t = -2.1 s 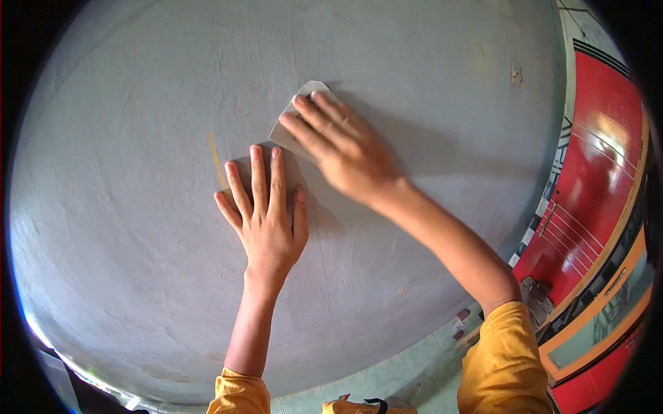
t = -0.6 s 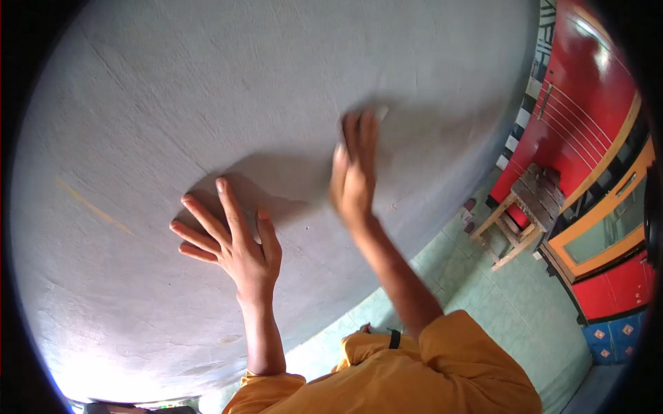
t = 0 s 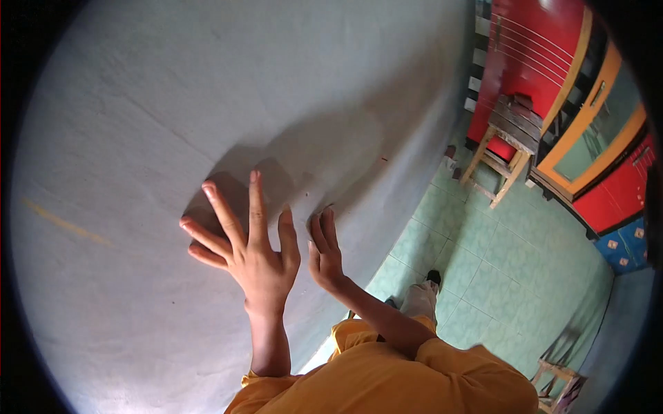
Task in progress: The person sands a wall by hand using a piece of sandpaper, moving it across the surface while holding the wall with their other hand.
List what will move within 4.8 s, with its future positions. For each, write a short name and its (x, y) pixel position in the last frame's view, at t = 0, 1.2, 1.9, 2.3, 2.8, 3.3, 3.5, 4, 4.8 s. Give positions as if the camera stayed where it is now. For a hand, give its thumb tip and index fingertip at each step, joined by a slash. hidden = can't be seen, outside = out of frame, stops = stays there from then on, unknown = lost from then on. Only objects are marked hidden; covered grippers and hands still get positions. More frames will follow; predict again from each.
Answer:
piece of sandpaper: (322, 221) (341, 201) (384, 94) (396, 40) (411, 24) (429, 2) outside outside outside
left hand: (280, 212)/(260, 178) (295, 200)/(271, 163) (346, 109)/(327, 71) (368, 88)/(356, 50) (383, 78)/(378, 39) (407, 41)/(398, 13) (410, 28)/(401, 4) (424, 18)/outside (424, 18)/outside
right hand: (313, 233)/(315, 209) (329, 213)/(335, 190) (376, 101)/(376, 78) (390, 61)/(386, 41) (400, 45)/(397, 29) (417, 23)/(409, 13) (423, 12)/(415, 9) outside outside

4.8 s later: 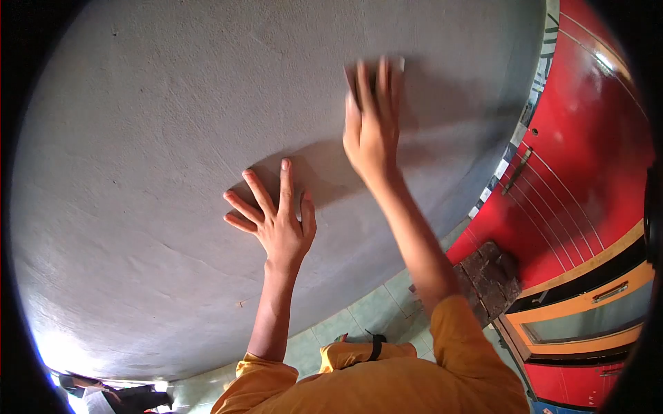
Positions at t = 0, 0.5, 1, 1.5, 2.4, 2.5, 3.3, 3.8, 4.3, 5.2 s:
piece of sandpaper: (374, 83) (391, 127) (415, 152) (338, 217) (332, 214) (309, 243) (306, 246) (356, 181) (390, 159) (420, 113)
left hand: (305, 195)/(287, 164) (302, 201)/(286, 172) (300, 225)/(293, 196) (284, 238)/(288, 212) (255, 264)/(254, 241) (256, 264)/(256, 241) (268, 258)/(265, 235) (287, 243)/(281, 217) (336, 201)/(330, 171) (353, 183)/(346, 157)
right hand: (352, 100)/(357, 69) (368, 138)/(380, 112) (392, 163)/(409, 144) (314, 223)/(330, 205) (309, 228)/(324, 207) (291, 250)/(300, 231) (289, 253)/(292, 234) (337, 192)/(350, 168) (369, 175)/(382, 151) (397, 128)/(410, 101)

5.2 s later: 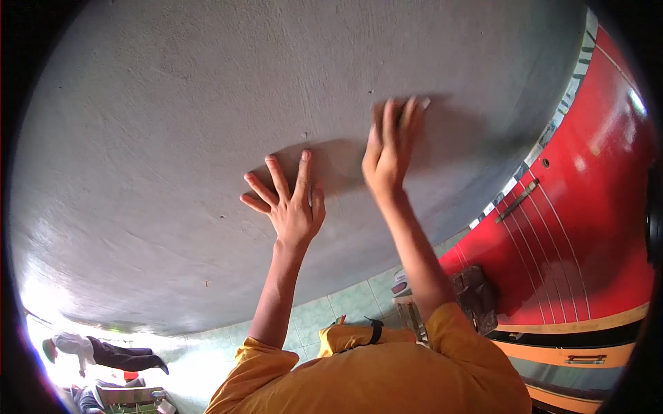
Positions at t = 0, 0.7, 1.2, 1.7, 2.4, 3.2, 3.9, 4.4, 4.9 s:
piece of sandpaper: (399, 117) (342, 178) (334, 163) (298, 190) (315, 202) (279, 236) (365, 186) (405, 166) (415, 57)
left hand: (315, 184)/(307, 156) (291, 203)/(288, 175) (261, 226)/(252, 199) (252, 226)/(243, 199) (223, 237)/(212, 215) (231, 236)/(219, 214) (294, 212)/(286, 182) (367, 159)/(367, 122) (374, 114)/(376, 72)
right hand: (370, 131)/(387, 102) (336, 181)/(347, 159) (315, 173)/(330, 147) (275, 199)/(295, 176) (289, 214)/(308, 195) (263, 236)/(281, 221) (348, 190)/(371, 174) (395, 165)/(403, 147) (409, 80)/(399, 57)

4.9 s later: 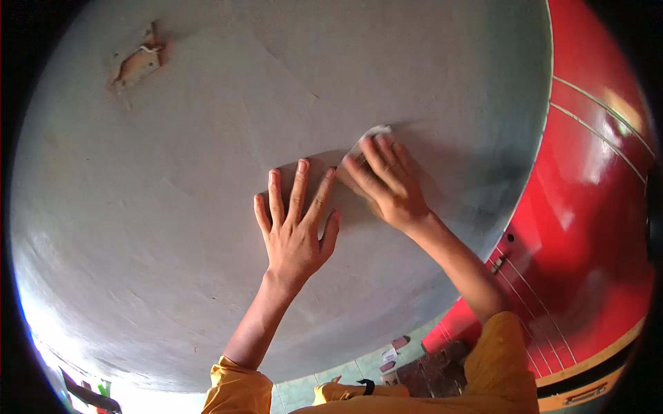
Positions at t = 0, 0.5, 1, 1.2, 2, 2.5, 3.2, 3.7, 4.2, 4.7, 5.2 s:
piece of sandpaper: (368, 155) (401, 153) (383, 180) (388, 173) (430, 228) (433, 235) (433, 224) (448, 220) (461, 202) (466, 190) (413, 210)
left hand: (332, 213)/(331, 175) (330, 215)/(335, 180) (323, 216)/(335, 187) (328, 217)/(331, 187) (348, 274)/(344, 239) (346, 278)/(339, 244) (410, 250)/(416, 226) (423, 241)/(425, 220) (419, 243)/(423, 221) (378, 258)/(375, 236) (319, 285)/(314, 266)
right hand: (364, 178)/(352, 158) (403, 171)/(388, 151) (395, 182)/(377, 173) (394, 181)/(381, 170) (390, 247)/(389, 234) (397, 247)/(403, 235) (433, 228)/(433, 216) (444, 227)/(442, 222) (448, 211)/(451, 197) (441, 202)/(440, 190) (375, 227)/(375, 210)

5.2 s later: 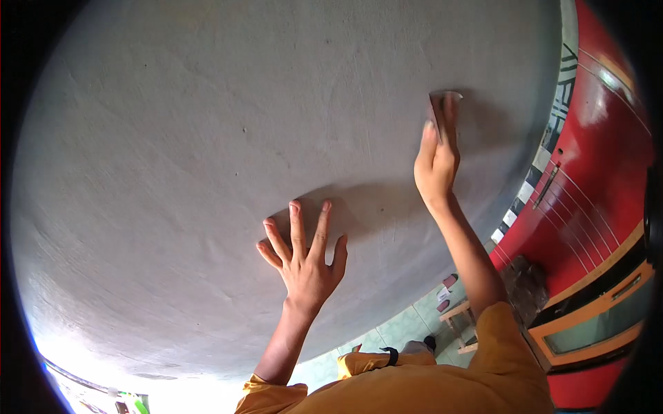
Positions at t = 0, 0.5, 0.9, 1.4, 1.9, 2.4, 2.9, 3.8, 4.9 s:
piece of sandpaper: (443, 112) (425, 133) (315, 183) (314, 142) (293, 168) (383, 152) (419, 163) (274, 236) (221, 221)
left hand: (338, 238)/(326, 208) (323, 246)/(305, 215) (323, 245)/(294, 215) (299, 255)/(264, 226) (296, 254)/(264, 226) (297, 249)/(261, 225) (295, 248)/(260, 224) (246, 279)/(226, 259) unknown
right hand: (398, 142)/(395, 121) (387, 158)/(390, 133) (325, 202)/(301, 192) (323, 169)/(297, 150) (312, 180)/(288, 159) (356, 171)/(368, 138) (396, 176)/(411, 148) (283, 245)/(261, 236) (219, 248)/(198, 231)

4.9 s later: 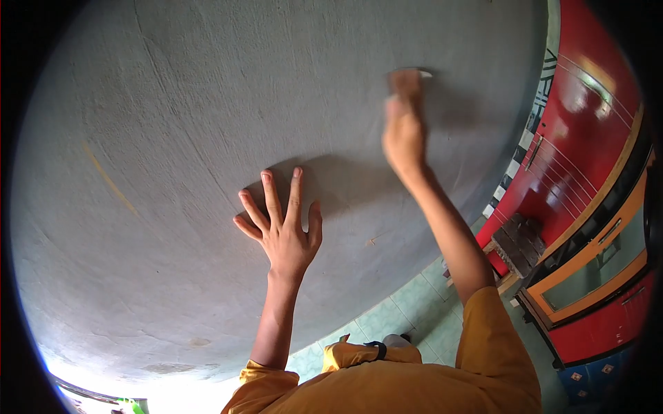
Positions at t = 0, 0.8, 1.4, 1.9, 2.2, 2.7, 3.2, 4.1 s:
piece of sandpaper: (407, 88) (412, 93) (417, 156) (374, 192) (398, 163) (385, 194) (391, 211) (488, 124)
right hand: (375, 121)/(368, 98) (401, 107)/(399, 87) (385, 173)/(392, 152) (357, 205)/(363, 188) (377, 177)/(390, 157) (366, 206)/(381, 188) (372, 222)/(381, 203) (456, 141)/(455, 129)

